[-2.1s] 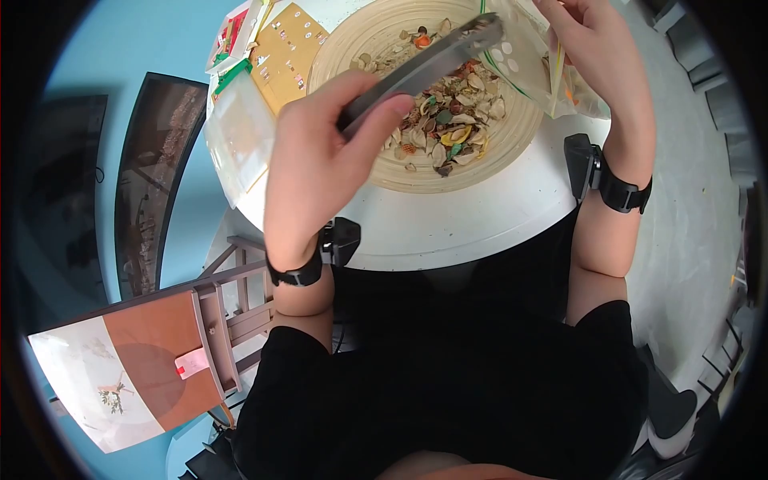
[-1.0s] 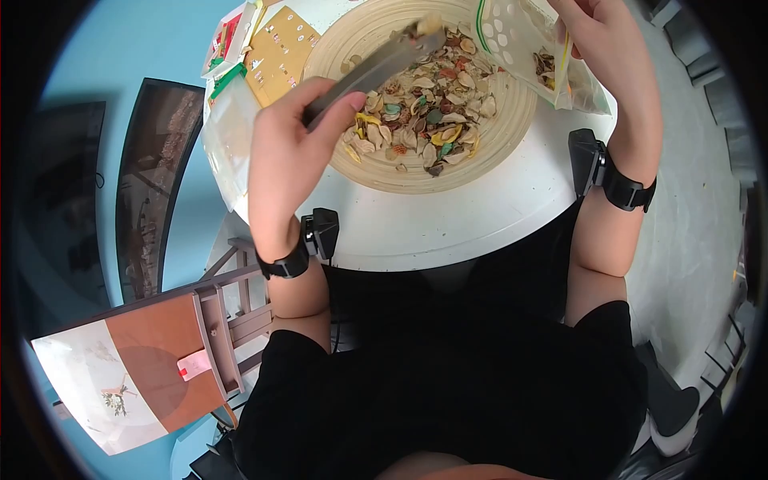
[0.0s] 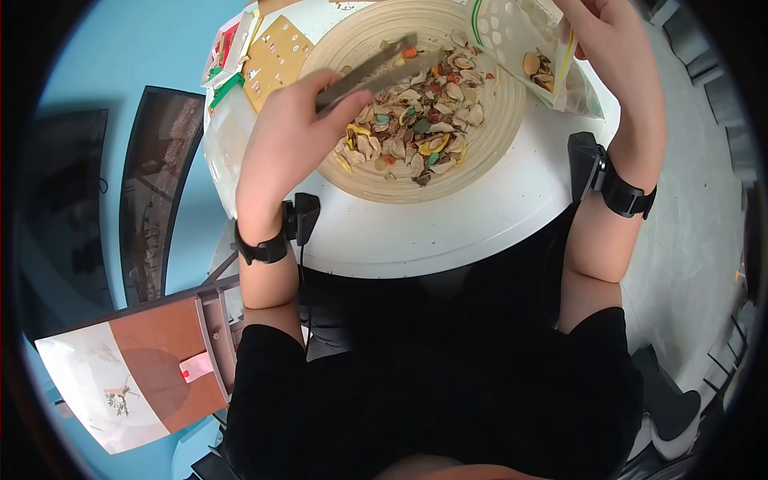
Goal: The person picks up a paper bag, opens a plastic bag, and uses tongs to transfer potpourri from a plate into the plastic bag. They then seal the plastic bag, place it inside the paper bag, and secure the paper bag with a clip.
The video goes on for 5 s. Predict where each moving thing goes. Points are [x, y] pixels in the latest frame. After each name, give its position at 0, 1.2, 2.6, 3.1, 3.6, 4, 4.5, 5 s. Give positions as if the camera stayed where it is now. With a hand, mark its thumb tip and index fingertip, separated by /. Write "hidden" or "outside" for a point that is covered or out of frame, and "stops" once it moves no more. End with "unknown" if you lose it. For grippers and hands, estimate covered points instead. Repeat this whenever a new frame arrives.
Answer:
metal tongs: [378, 73] [326, 168] [378, 125] [396, 55] [373, 79] [387, 103] [398, 100] [390, 29]
clear plastic zip bag: [532, 56] [526, 72] [531, 67] [530, 61] [524, 56] stops
left hand: [374, 95]/[348, 91] [313, 199]/[299, 200] [368, 147]/[345, 156] [382, 96]/[359, 101] [362, 99]/[338, 110] [374, 125]/[352, 130] [388, 125]/[366, 122] [386, 68]/[363, 78]
right hand: outside/[548, 4] outside/[541, 19] outside/[541, 6] outside/[537, 9] stops

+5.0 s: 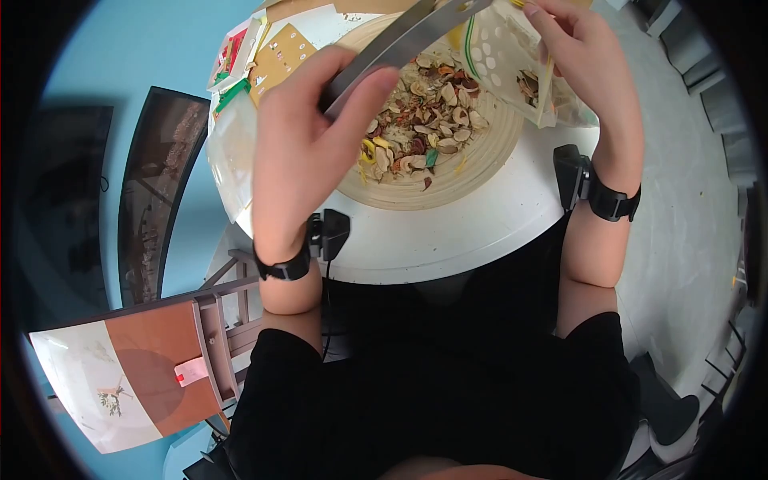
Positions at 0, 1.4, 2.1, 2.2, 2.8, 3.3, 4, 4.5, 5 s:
metal tongs: [400, 42] [398, 69] [390, 121] [389, 121] [392, 56] [381, 86] [402, 47] [416, 90] [420, 109]
left hand: [395, 79]/[372, 87] [386, 104]/[367, 106] [378, 142]/[358, 144] [376, 141]/[357, 143] [380, 88]/[358, 97] [372, 104]/[352, 107] [391, 74]/[369, 86] [405, 109]/[384, 117] [410, 132]/[389, 125]
right hand: [537, 6]/[534, 26] [534, 4]/[532, 22] [553, 3]/[551, 27] [550, 3]/[547, 27] [545, 2]/[544, 19] [552, 2]/[550, 26] outside/[549, 20] outside/[555, 23] [557, 1]/[556, 27]

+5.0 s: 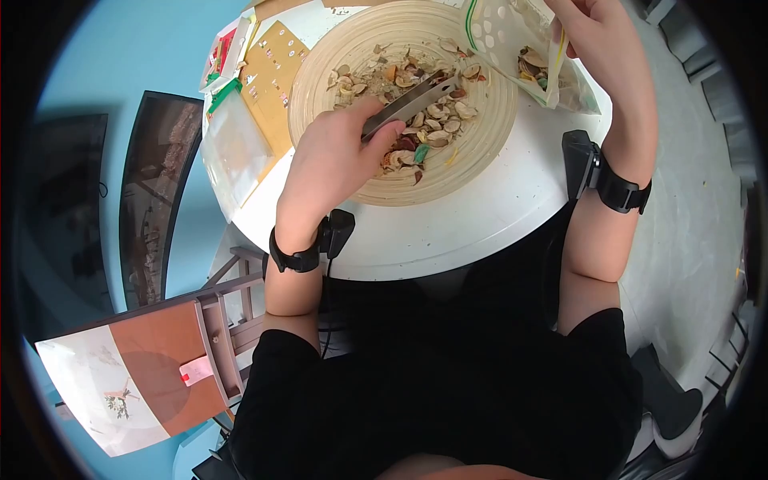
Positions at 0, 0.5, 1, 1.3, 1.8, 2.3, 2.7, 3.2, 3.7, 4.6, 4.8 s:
metal tongs: [409, 102] [388, 57] [343, 87] [347, 108] [376, 54] [356, 121] [359, 136] [381, 56] [344, 153] [370, 65] [403, 69]
left hand: [399, 126]/[378, 119] [374, 89]/[355, 99] [337, 116]/[315, 127] [338, 130]/[317, 142] [365, 88]/[345, 94] [346, 150]/[328, 156] [344, 169]/[323, 173] [368, 93]/[342, 100] [329, 181]/[310, 187] [356, 105]/[335, 112] [377, 105]/[346, 110]
right hand: outside/[546, 12] outside/[552, 16] outside/[540, 10] outside/[530, 11] outside/[530, 8] outside/[540, 6] outside outside/[534, 5] outside/[535, 9] outside/[531, 4] outside/[543, 7]

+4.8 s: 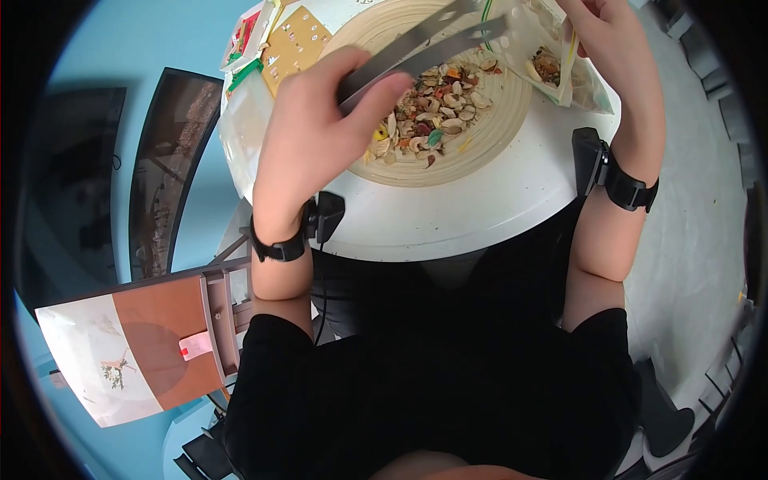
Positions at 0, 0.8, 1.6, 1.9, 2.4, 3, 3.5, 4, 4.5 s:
metal tongs: [420, 52] [404, 140] [451, 36] [403, 96] [432, 121] [408, 105] [433, 53] [374, 164] [397, 152]
left hand: [394, 83]/[364, 87] [391, 170]/[366, 170] [431, 68]/[394, 74] [391, 122]/[365, 135] [421, 151]/[389, 149] [394, 130]/[374, 137] [416, 87]/[385, 94] [361, 199]/[344, 208] [385, 180]/[360, 190]
right hand: outside/[556, 4] outside/[567, 14] outside/[565, 7] outside/[575, 10] outside/[574, 13] outside/[571, 9] outside/[569, 10] [574, 1]/[573, 25] [571, 1]/[567, 18]

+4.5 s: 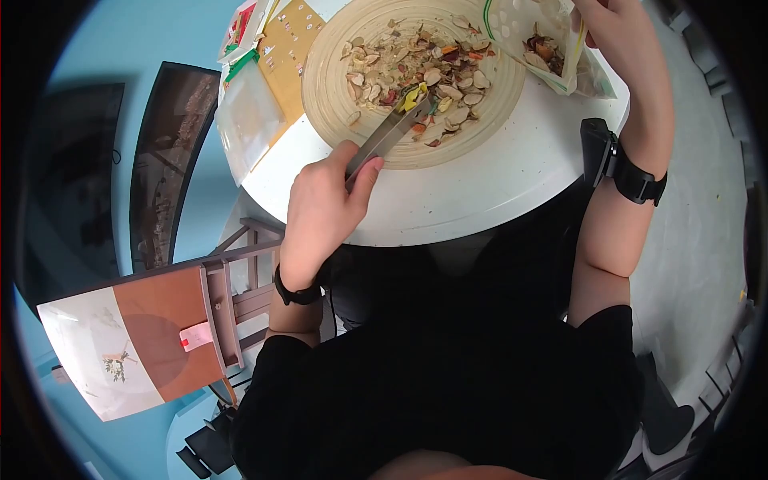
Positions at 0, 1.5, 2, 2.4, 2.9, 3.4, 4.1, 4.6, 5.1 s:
metal tongs: [390, 134] [410, 114] [391, 56] [390, 34] [411, 91] [399, 55] [351, 126] [370, 141] [412, 29]
left hand: [377, 163]/[352, 173] [397, 144]/[370, 152] [379, 92]/[358, 106] [397, 63]/[373, 78] [400, 118]/[376, 123] [393, 85]/[371, 94] [343, 154]/[325, 170] [364, 165]/[343, 175] [417, 58]/[380, 64]

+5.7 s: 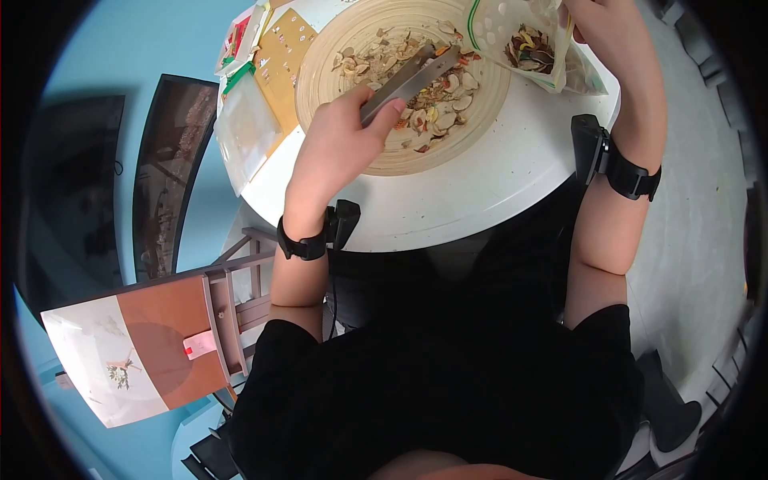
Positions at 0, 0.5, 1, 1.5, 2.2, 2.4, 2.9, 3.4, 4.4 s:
metal tongs: [409, 82] [406, 83] [417, 46] [420, 112] [396, 105] [401, 52] [356, 145] [408, 138] [442, 63]
left hand: [402, 102]/[374, 119] [401, 104]/[377, 111] [396, 74]/[365, 89] [412, 137]/[381, 155] [387, 130]/[365, 144] [401, 86]/[368, 100] [349, 171]/[333, 190] [401, 169]/[373, 181] [426, 90]/[388, 93]

